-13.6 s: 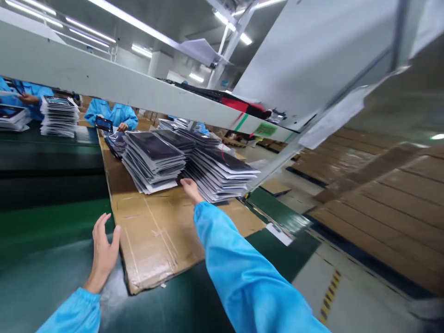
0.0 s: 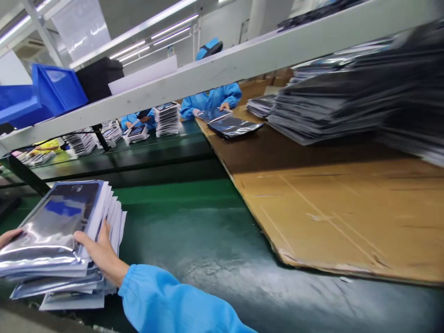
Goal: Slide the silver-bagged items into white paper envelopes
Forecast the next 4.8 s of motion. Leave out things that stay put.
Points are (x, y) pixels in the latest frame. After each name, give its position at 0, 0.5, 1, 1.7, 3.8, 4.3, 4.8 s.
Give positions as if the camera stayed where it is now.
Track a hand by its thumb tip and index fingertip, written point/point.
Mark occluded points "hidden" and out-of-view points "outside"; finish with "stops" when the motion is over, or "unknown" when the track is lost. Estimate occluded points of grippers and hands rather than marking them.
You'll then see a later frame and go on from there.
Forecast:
tall stack of silver bags and white envelopes: (66, 254) (102, 243) stops
short stack of silver bags and white envelopes: (55, 225) (112, 227) (170, 229) (195, 239) (210, 241) stops
silver-bagged item: (54, 220) (111, 221) (167, 221) (190, 232) hidden hidden hidden
white paper envelope: hidden hidden hidden hidden (200, 226) (203, 218) (211, 225)

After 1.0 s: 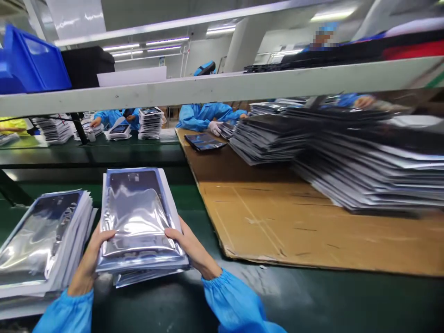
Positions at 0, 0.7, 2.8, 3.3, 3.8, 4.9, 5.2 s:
short stack of silver bags and white envelopes: (140, 225) (151, 247) (146, 208) stops
silver-bagged item: (137, 217) (157, 230) hidden hidden hidden (210, 310) (225, 310)
right hand: (163, 227)/(159, 213) (185, 230)/(185, 223) unknown

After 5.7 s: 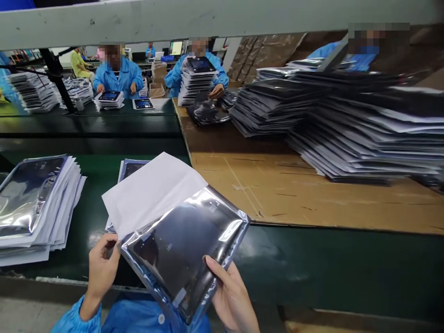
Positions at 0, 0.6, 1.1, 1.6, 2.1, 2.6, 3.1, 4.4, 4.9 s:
silver-bagged item: (186, 252) (183, 251) (188, 263) outside outside outside outside hidden hidden
white paper envelope: (151, 192) (146, 198) (150, 194) (176, 269) (183, 315) (192, 313) (191, 321) outside (245, 289)
left hand: (122, 240)/(123, 242) (116, 248)/(117, 253) (105, 238)/(113, 230) (120, 283)/(116, 271) (123, 310)/(124, 310) (128, 323)/(129, 312) (129, 332)/outside unknown
right hand: (208, 255)/(211, 252) (204, 254)/(208, 251) (193, 283)/(193, 265) (246, 298)/(230, 290) outside outside outside outside unknown

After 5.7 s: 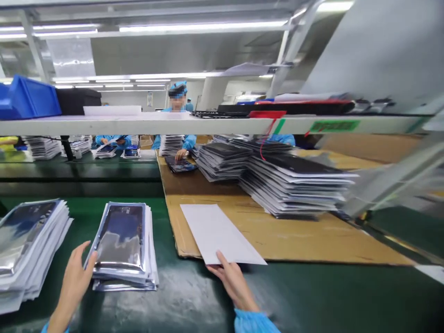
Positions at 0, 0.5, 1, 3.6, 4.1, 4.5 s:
silver-bagged item: (121, 239) (121, 232) (128, 238) hidden (158, 302) hidden
white paper envelope: hidden hidden (100, 228) (133, 227) (134, 228) (130, 235)
left hand: (97, 254)/(93, 246) (101, 237)/(99, 241) (110, 248)/(106, 243) (127, 240)/(122, 245) (104, 259)/(107, 250) (105, 269)/(108, 255)
right hand: (216, 249)/(212, 252) (149, 246)/(152, 253) (152, 249)/(152, 248) unknown

